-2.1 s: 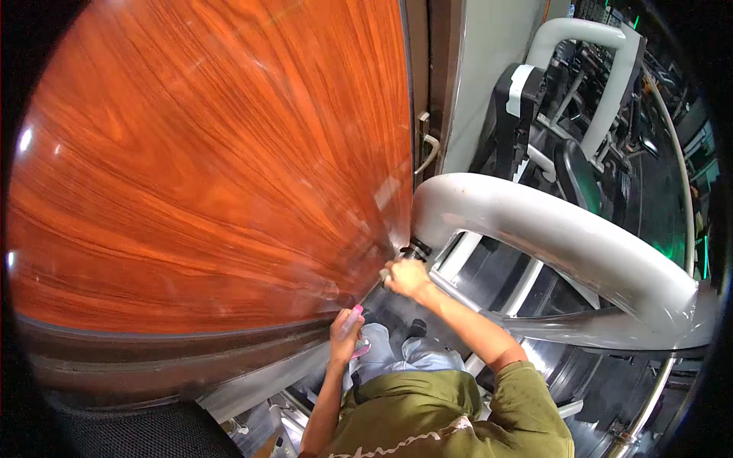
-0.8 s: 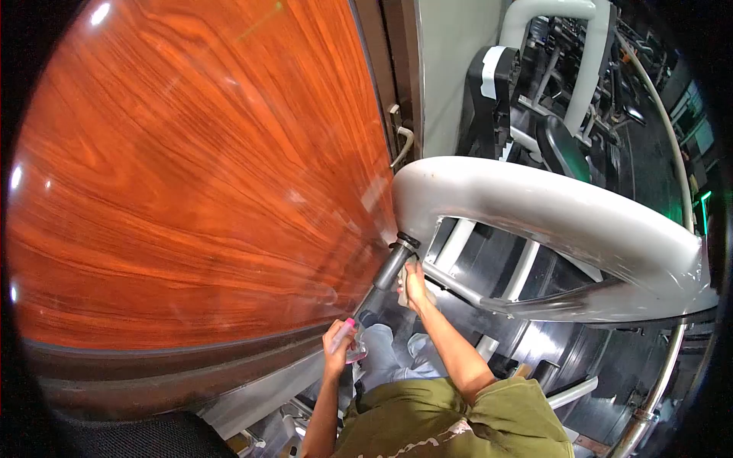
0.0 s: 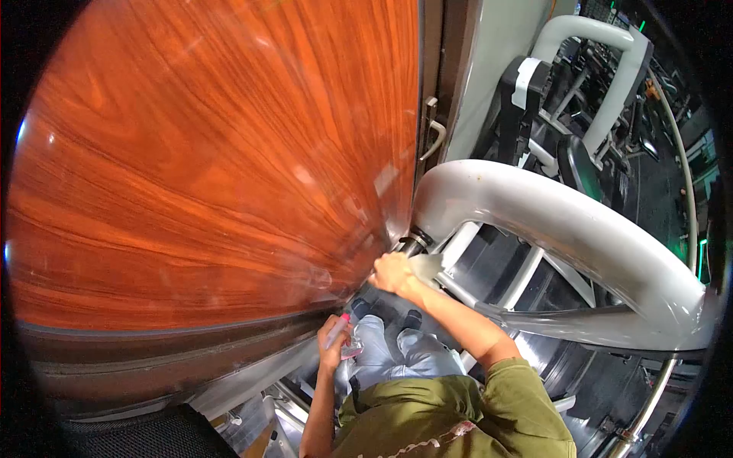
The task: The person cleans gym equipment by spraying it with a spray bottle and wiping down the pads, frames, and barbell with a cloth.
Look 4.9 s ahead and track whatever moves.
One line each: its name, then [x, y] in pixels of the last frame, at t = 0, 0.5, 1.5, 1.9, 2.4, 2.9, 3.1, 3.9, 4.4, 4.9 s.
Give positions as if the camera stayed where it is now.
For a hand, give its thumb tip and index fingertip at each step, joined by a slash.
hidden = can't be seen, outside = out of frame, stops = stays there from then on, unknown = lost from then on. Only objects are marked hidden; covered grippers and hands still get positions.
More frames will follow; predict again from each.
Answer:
clear spray bottle with pink nozzle: [346, 340] [337, 345] [339, 346] [339, 344] [361, 332] [404, 297] [403, 303] [365, 327] [362, 323] [351, 321]
beige cleaning cloth: [421, 267] [430, 252] [383, 301] [371, 293] [446, 267] [466, 274] [463, 259] [426, 268] [399, 254] hidden
left hand: [346, 330]/[349, 325] [335, 334]/[339, 330] [338, 333]/[341, 330] [337, 331]/[339, 330] [367, 313]/[366, 315] [419, 266]/[421, 269] [415, 271]/[417, 274] [372, 303]/[372, 307] [370, 305]/[372, 306] [351, 303]/[354, 307]
right hand: [372, 276]/[382, 270] [391, 252]/[396, 249] [388, 284]/[374, 279] [378, 277]/[367, 271] [447, 269]/[455, 253] [465, 276]/[474, 265] [459, 268]/[470, 253] [433, 248]/[437, 233] [409, 254]/[401, 240] [407, 228]/[408, 219]

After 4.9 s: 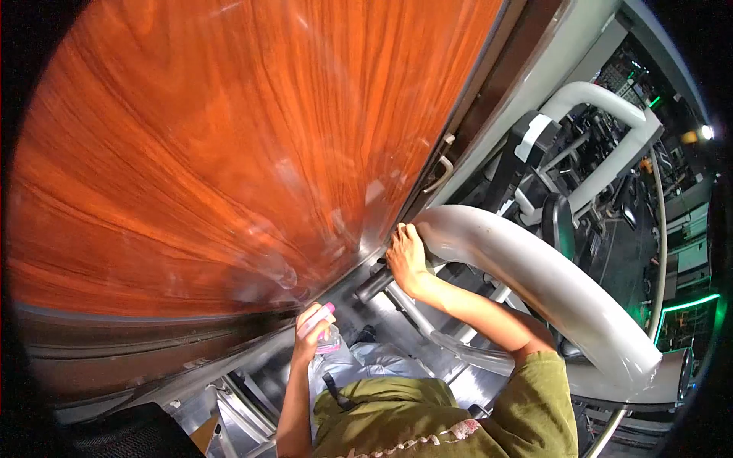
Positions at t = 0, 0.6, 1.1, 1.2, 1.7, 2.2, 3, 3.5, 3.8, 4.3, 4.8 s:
clear spray bottle with pink nozzle: [325, 333] [324, 337] [330, 339] [332, 338] [345, 339] [343, 342] [379, 328] [405, 319] [381, 314] [355, 311] [355, 315]
beige cleaning cloth: hidden hidden hidden hidden [436, 263] [436, 270] [428, 274] [485, 316] [439, 259] [445, 256] [447, 258]
left hand: [329, 316]/[331, 320] [332, 322]/[333, 324] [337, 322]/[338, 325] [341, 321]/[343, 324] [353, 322]/[354, 323] [350, 326]/[351, 326] [389, 305]/[391, 310] [422, 290]/[422, 297] [393, 292]/[398, 297] [368, 291]/[371, 294] [367, 295]/[371, 299]
right hand: [394, 253]/[396, 243] [383, 242]/[386, 228] [419, 237]/[422, 229] [409, 243]/[413, 237] [446, 283]/[445, 264] [445, 281]/[450, 263] [432, 280]/[439, 263] [487, 326]/[506, 313] [437, 270]/[448, 255] [450, 264]/[456, 240] [475, 234]/[476, 229]

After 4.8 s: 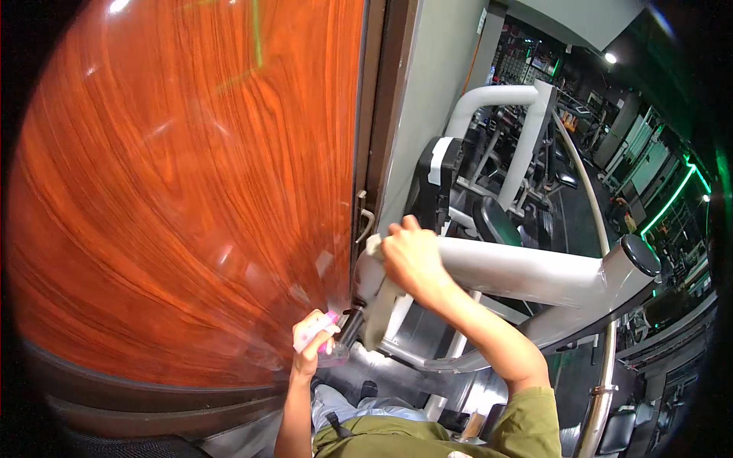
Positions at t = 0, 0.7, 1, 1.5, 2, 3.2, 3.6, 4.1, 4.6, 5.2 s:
clear spray bottle with pink nozzle: [328, 345] [331, 345] [340, 336] [386, 322] [367, 330] [382, 344] [423, 327] [422, 325] [406, 306] [406, 287]
beige cleaning cloth: [380, 281] [392, 291] [407, 279] [458, 299] [408, 272] [456, 302] [447, 312] [480, 311] [466, 269] [438, 248]
left hand: [330, 326]/[335, 329] [332, 326]/[337, 327] [345, 319]/[349, 322] [392, 292]/[399, 293] [371, 308]/[377, 312] [383, 326]/[389, 330] [431, 306]/[433, 308] [429, 303]/[432, 304] [409, 273]/[414, 270] [407, 245]/[418, 242]
right hand: [394, 255]/[394, 252] [375, 258]/[379, 244] [435, 265]/[435, 245] [467, 315]/[479, 292] [414, 288]/[422, 271] [453, 304]/[476, 297] [450, 312]/[463, 305] [452, 302]/[458, 285] [467, 286]/[478, 264] [442, 255]/[447, 247]

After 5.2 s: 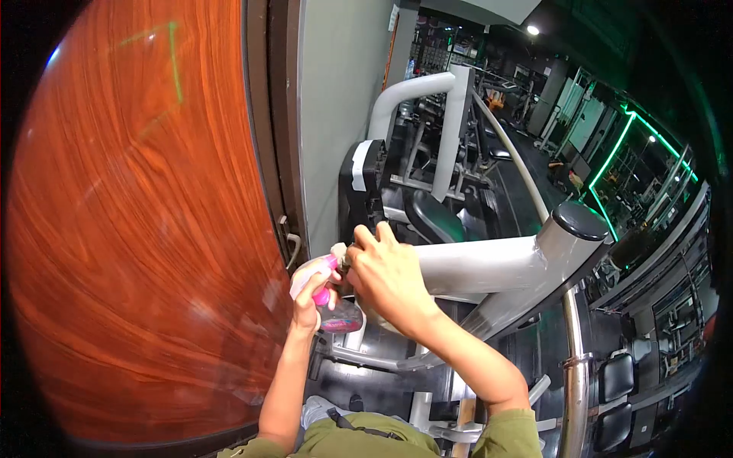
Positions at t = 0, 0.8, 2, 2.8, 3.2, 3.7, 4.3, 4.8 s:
clear spray bottle with pink nozzle: [332, 307] [335, 308] [400, 313] [399, 315] [399, 311] [396, 311] [441, 308] [518, 268]
beige cleaning cloth: [353, 263] [439, 285] [456, 306] [521, 294] [497, 278] [510, 277] [541, 308] [595, 304]
left hand: [322, 267]/[336, 260] [326, 277]/[341, 270] [401, 283]/[402, 283] [402, 286]/[404, 286] [408, 289]/[407, 287] [409, 292]/[407, 289] [465, 263]/[459, 269] [573, 220]/[569, 227]
right hand: [358, 269]/[362, 260] [475, 282]/[485, 254] [464, 307]/[475, 308] [534, 293]/[550, 265] [516, 272]/[526, 239] [527, 281]/[532, 247] [559, 303]/[564, 289] [614, 291]/[616, 268]

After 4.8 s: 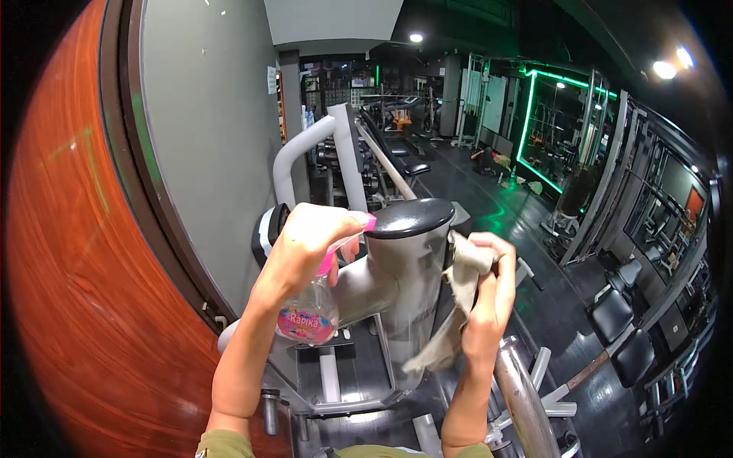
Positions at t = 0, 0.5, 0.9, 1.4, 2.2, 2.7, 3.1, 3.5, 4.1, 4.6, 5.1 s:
clear spray bottle with pink nozzle: [313, 295] [319, 328] [314, 327] [316, 330] [331, 334] [333, 334] [340, 333] [341, 332] [345, 335] stops
beige cleaning cloth: [460, 292] [345, 230] [380, 208] [441, 249] [385, 288] [417, 290] [424, 263] [400, 317] [401, 319] [414, 322] [409, 336]
left hand: [360, 225]/[372, 231] [315, 276]/[336, 292] [304, 278]/[329, 296] [307, 293]/[328, 302] [327, 316]/[340, 313] [330, 314]/[340, 311] [339, 315]/[346, 310] [343, 318]/[351, 312] [347, 323]/[352, 315] [342, 317]/[347, 309] [349, 321]/[351, 311]
right hand: [482, 267]/[474, 241] [358, 221]/[363, 213] [389, 204]/[396, 198] [448, 250]/[457, 226] [389, 301]/[389, 284] [426, 287]/[434, 270] [436, 262]/[443, 244] [409, 315]/[412, 301] [403, 318]/[410, 304] [425, 312]/[433, 301] [422, 323]/[432, 317]

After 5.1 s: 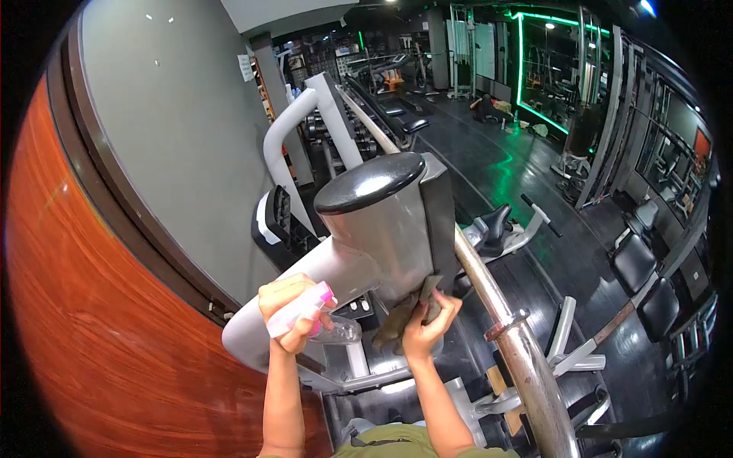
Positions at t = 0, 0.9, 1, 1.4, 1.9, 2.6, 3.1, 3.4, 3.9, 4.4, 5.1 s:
clear spray bottle with pink nozzle: [325, 326] [362, 364] [359, 366] [344, 376] [344, 382] [359, 379] [363, 387] [362, 386] [360, 388] [355, 392] [367, 392]
beige cleaning cloth: [410, 311] [410, 316] [405, 303] [395, 325] [407, 326] [425, 310] [422, 325] [415, 312] [398, 314] [403, 320] [430, 324]
left hand: [317, 314]/[328, 298] [361, 330]/[366, 333] [355, 335]/[361, 338] [343, 350]/[349, 354] [343, 358]/[350, 361] [359, 358]/[364, 361] [366, 364]/[371, 368] [364, 363]/[370, 367] [360, 361]/[366, 363] [355, 366]/[361, 368] [367, 367]/[374, 371]
right hand: [423, 296]/[433, 288] [414, 313]/[423, 300] [402, 306]/[412, 295] [388, 325]/[392, 316] [408, 324]/[416, 313] [429, 307]/[438, 294] [429, 321]/[438, 311] [418, 313]/[426, 302] [395, 321]/[400, 308] [409, 321]/[411, 313] [428, 320]/[436, 313]

